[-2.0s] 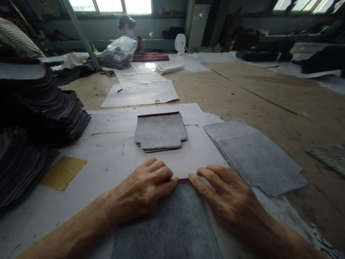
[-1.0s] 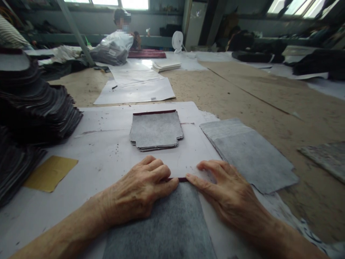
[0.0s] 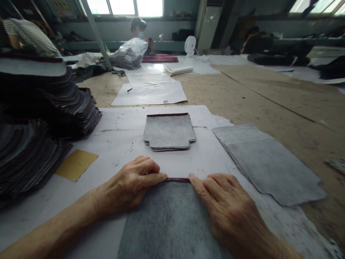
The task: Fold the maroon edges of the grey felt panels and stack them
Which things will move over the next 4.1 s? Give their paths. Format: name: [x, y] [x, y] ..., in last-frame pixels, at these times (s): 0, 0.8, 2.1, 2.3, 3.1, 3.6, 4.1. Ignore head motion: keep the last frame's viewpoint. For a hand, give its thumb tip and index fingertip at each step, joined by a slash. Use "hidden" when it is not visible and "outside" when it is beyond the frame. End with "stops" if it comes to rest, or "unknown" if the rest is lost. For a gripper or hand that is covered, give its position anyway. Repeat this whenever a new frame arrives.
grey felt panel with maroon edge: [170, 224] [159, 218] [156, 217] [156, 217] [156, 213] [153, 215] [157, 218]
left hand: [153, 178]/[170, 179] [153, 177]/[164, 180] [134, 176]/[145, 181] [134, 180]/[142, 185] [124, 184]/[136, 189] [124, 183]/[132, 191] [133, 176]/[136, 179]
right hand: [208, 193]/[189, 179] [180, 190]/[167, 180] [167, 186]/[152, 174] [162, 186]/[152, 176] [160, 178]/[142, 170] [160, 180]/[136, 172] [166, 176]/[167, 179]

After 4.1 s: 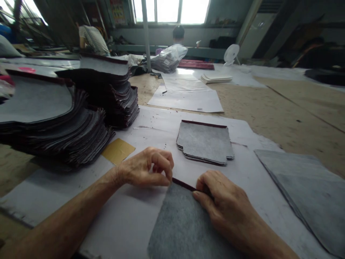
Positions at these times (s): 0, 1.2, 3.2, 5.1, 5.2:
grey felt panel with maroon edge: [194, 232] [202, 215] [194, 143] [206, 141] [206, 141]
left hand: [173, 180]/[173, 182] [191, 178]/[185, 181] [188, 122]/[189, 122] [302, 212]/[301, 195] [302, 210]/[299, 192]
right hand: [202, 189]/[203, 193] [244, 196]/[245, 211] [281, 145]/[276, 146] unknown

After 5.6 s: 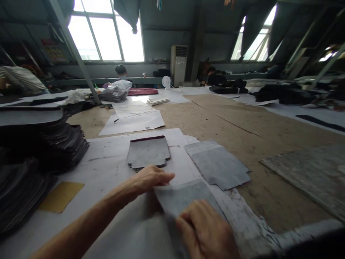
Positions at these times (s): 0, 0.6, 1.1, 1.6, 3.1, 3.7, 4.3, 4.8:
grey felt panel with maroon edge: [191, 209] [156, 227] [154, 227] [154, 223] [152, 222] [145, 227] [138, 229] [136, 228]
left hand: [172, 171]/[169, 183] [142, 203]/[155, 191] [144, 197]/[156, 193] [147, 199]/[157, 192] [146, 200]/[155, 195] [126, 202]/[139, 199] [121, 201]/[132, 199] [114, 205]/[125, 203]
right hand: [183, 215]/[184, 229] [166, 188]/[159, 181] [171, 190]/[161, 187] [171, 193]/[163, 191] [165, 196]/[157, 194] [163, 196]/[150, 191] [144, 202]/[138, 198] [140, 203]/[131, 196]

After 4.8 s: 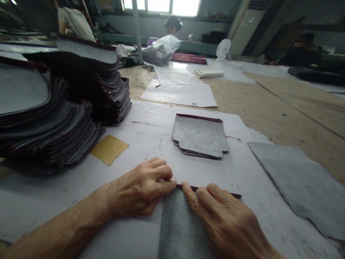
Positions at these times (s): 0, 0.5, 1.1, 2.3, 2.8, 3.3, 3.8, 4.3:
grey felt panel with maroon edge: [196, 234] [196, 232] [199, 232] [215, 246] [205, 205] [237, 196] [199, 139] [192, 137]
left hand: [165, 187]/[177, 190] [160, 177]/[177, 182] [160, 227]/[175, 207] [161, 218]/[174, 204] unknown
right hand: [203, 203]/[184, 185] [190, 200]/[175, 193] [191, 196]/[170, 183] [288, 230]/[250, 212] [259, 211]/[253, 212] [298, 183]/[303, 191] [223, 114]/[222, 119] [223, 114]/[224, 114]

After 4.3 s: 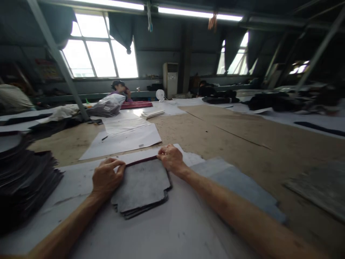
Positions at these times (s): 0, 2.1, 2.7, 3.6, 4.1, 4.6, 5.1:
grey felt panel with maroon edge: [237, 187] hidden outside outside outside stops
left hand: [126, 164]/[127, 165] [200, 198]/[201, 198] outside/[149, 257] outside outside outside outside

